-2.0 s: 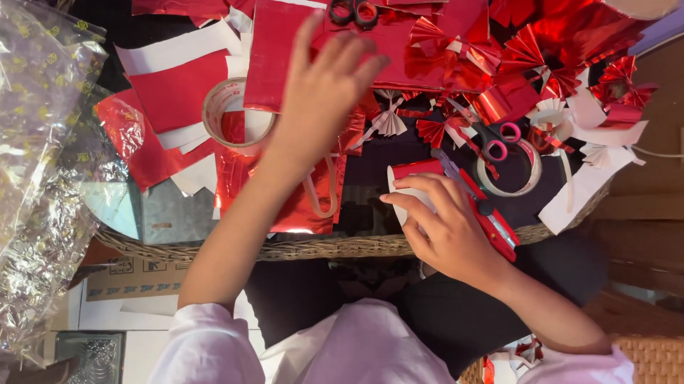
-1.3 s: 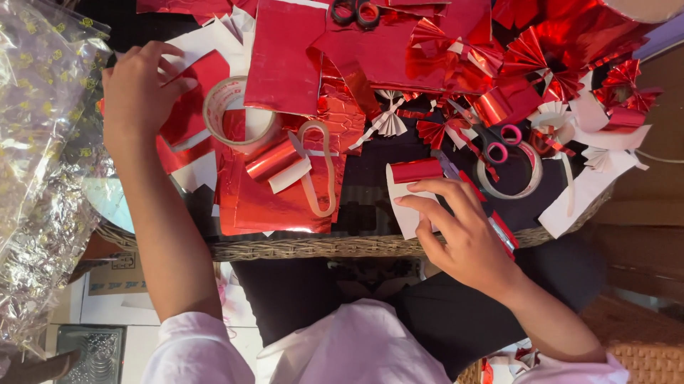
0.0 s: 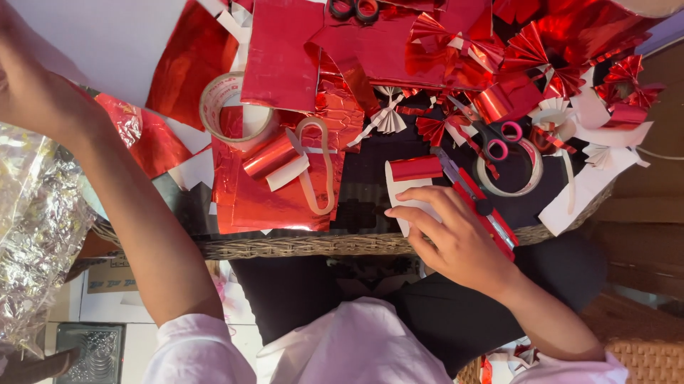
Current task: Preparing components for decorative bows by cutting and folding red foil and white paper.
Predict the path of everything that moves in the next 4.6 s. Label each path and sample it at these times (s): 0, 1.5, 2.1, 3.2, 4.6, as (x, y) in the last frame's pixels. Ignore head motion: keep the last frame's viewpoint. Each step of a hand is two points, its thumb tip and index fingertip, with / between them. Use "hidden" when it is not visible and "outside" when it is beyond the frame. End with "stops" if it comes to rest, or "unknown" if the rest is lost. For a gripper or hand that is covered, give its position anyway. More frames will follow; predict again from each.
red foil sheet with white backing: (192, 64) (414, 147) (405, 204) (546, 148) (386, 184)
large curled white paper sheet: (102, 43) (203, 54) (225, 58) (190, 75) (190, 75)
small curled red and white foil strip: (413, 188) (413, 188) hidden (410, 193) (314, 34)
left hand: (4, 12)/(14, 43) (116, 34)/(90, 14) (180, 29)/(174, 39) (400, 219)/(404, 224) (363, 225)/(368, 222)
right hand: (412, 223)/(392, 213) (465, 150)/(474, 130) (460, 193)/(465, 166) (610, 128)/(646, 95) (446, 232)/(427, 218)

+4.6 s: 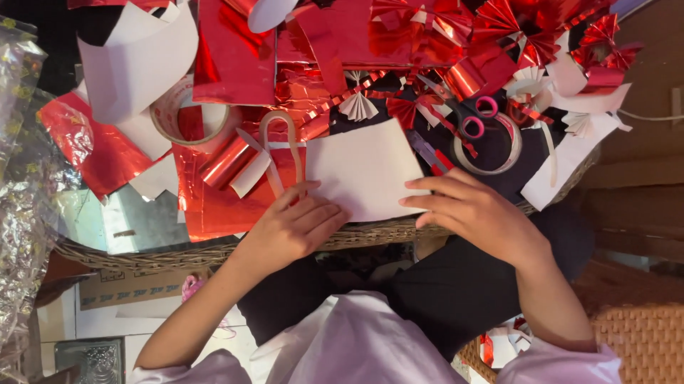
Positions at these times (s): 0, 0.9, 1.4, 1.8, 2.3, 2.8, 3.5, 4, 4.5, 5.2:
red foil sheet with white backing: (363, 171) (371, 162) (378, 166) stops
left hand: (339, 216)/(343, 212) (336, 205)/(331, 208) (324, 197)/(321, 198) (320, 203)/(318, 197) (320, 205)/(314, 200) (304, 197)/(356, 205) (334, 219)/(342, 215) (346, 246)/(349, 209) (352, 249)/(349, 208) (365, 254)/(352, 209)
right hand: (425, 215)/(404, 203) (409, 202)/(411, 197) (418, 210)/(420, 209) (419, 217)/(421, 213) (417, 216)/(426, 215) (420, 198)/(363, 202) (414, 205)/(360, 205) (440, 219)/(382, 206) (469, 222)/(417, 210) (387, 247)/(372, 214)

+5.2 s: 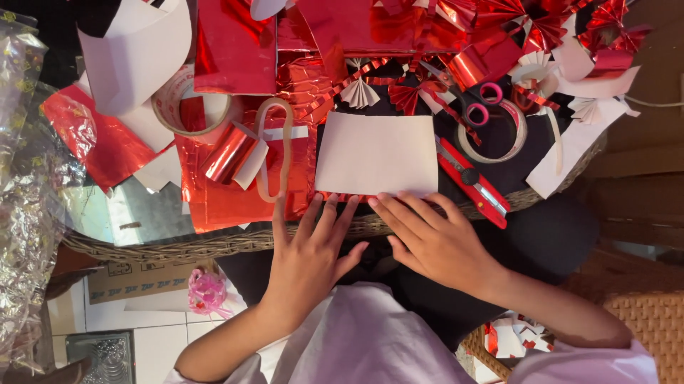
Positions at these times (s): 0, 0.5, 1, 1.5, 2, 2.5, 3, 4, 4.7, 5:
red foil sheet with white backing: (377, 156) (378, 157) (377, 155) (377, 68) (423, 100) (338, 33) (327, 46) (397, 91) (313, 23) (325, 34)
black and pink scissors: (466, 97) (466, 97) (466, 97) (466, 97) (466, 97) (466, 97) (487, 88) (554, 67) (439, 134) (417, 152)
left hand: (367, 241)/(354, 196) (367, 244)/(353, 196) (342, 196)/(344, 193) (289, 78)/(336, 51) (379, 145)/(381, 33) (319, 97)/(319, 10) (321, 87)/(310, 20) (351, 141)/(373, 77) (322, 94)/outside (339, 115)/(266, 13)
right hand: (389, 234)/(374, 202) (452, 224)/(437, 196) (407, 202)/(412, 199) (465, 129)/(473, 124) (506, 78)/(502, 92) (484, 113)/(490, 96) (507, 102)/(504, 87) (569, 99)/(573, 52) (435, 169)/(402, 147) (414, 186)/(391, 167)

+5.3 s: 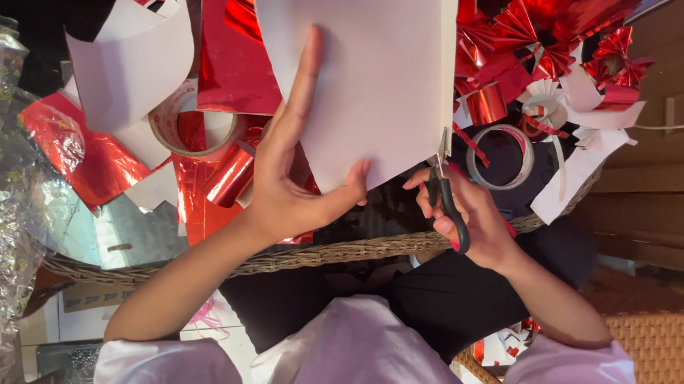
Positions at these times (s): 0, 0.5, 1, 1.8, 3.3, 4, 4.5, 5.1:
red foil sheet with white backing: (366, 83) (368, 85) (363, 85) (357, 82) (368, 89) (382, 97) (380, 96) (396, 104)
black and pink scissors: (441, 181) (444, 181) (445, 181) (445, 180) (450, 178) (456, 184) (451, 179) (461, 182)
left hand: (367, 162)/(308, 48) (368, 163)/(310, 47) (364, 161)/(300, 42) (361, 158)/(292, 34) (369, 170)/(308, 45) (379, 181)/(330, 60) (377, 180)/(328, 58) (384, 186)/(347, 72)
right hand: (433, 216)/(409, 188) (448, 224)/(412, 192) (441, 220)/(423, 202) (431, 221)/(429, 209) (429, 219)/(428, 205) (438, 226)/(432, 202) (428, 219)/(428, 203) (441, 221)/(441, 201)

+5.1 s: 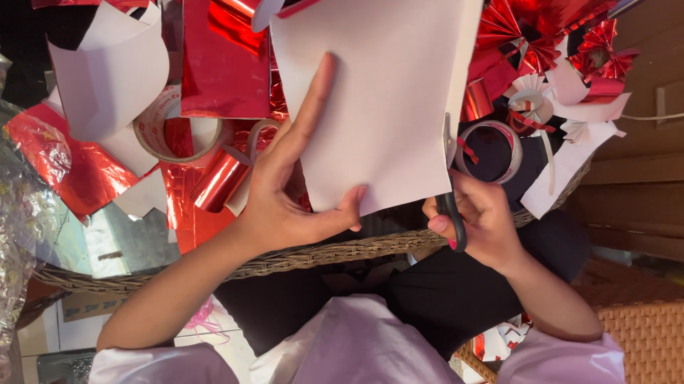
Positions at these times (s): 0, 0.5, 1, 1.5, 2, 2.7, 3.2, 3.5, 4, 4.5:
red foil sheet with white backing: (374, 105) (370, 103) (379, 105) (378, 106) (378, 104) (390, 115) (389, 114) (398, 117) (396, 120) (405, 130)
black and pink scissors: (448, 180) (445, 176) (450, 176) (448, 174) (447, 173) (454, 174) (453, 172) (460, 172) (456, 170) (463, 170)
left hand: (367, 187)/(322, 74) (366, 185)/(319, 71) (368, 188)/(328, 77) (370, 191)/(327, 79) (368, 190)/(328, 78) (375, 201)/(341, 85) (373, 200)/(343, 85) (379, 205)/(354, 90) (381, 207)/(355, 90) (381, 215)/(358, 102)
right hand: (429, 220)/(429, 200) (423, 214)/(430, 207) (430, 215)/(430, 201) (427, 213)/(431, 202) (424, 211)/(428, 205) (433, 215)/(430, 197) (433, 218)/(428, 198) (442, 218)/(437, 195) (429, 213)/(431, 190) (445, 217)/(440, 195)

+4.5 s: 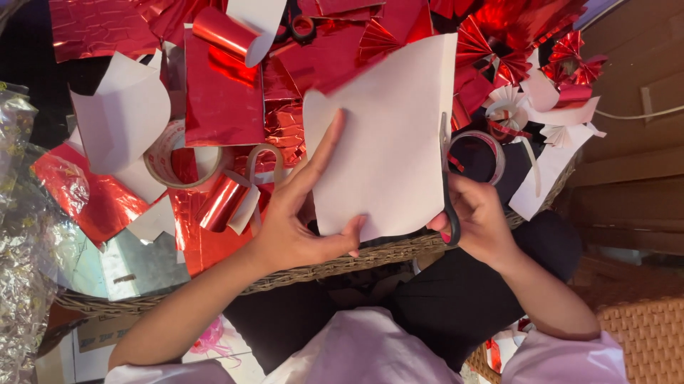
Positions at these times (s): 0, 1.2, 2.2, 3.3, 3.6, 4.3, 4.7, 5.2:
red foil sheet with white backing: (382, 144) (387, 155) (392, 161) (394, 170) (394, 169) (398, 175) (400, 178) (404, 182)
black and pink scissors: (446, 177) (449, 172) (453, 170) (455, 166) (456, 166) (460, 165) (462, 165) (468, 164)
left hand: (368, 223)/(338, 123) (370, 229)/(347, 128) (374, 232)/(357, 140) (376, 239)/(364, 148) (377, 242)/(364, 148) (376, 245)/(364, 155) (376, 248)/(367, 157) (377, 251)/(368, 159)
right hand: (432, 222)/(428, 202) (440, 218)/(432, 202) (443, 211)/(441, 205) (450, 208)/(436, 196) (444, 208)/(438, 198) (451, 211)/(443, 197) (452, 211)/(444, 198) (460, 210)/(449, 196)

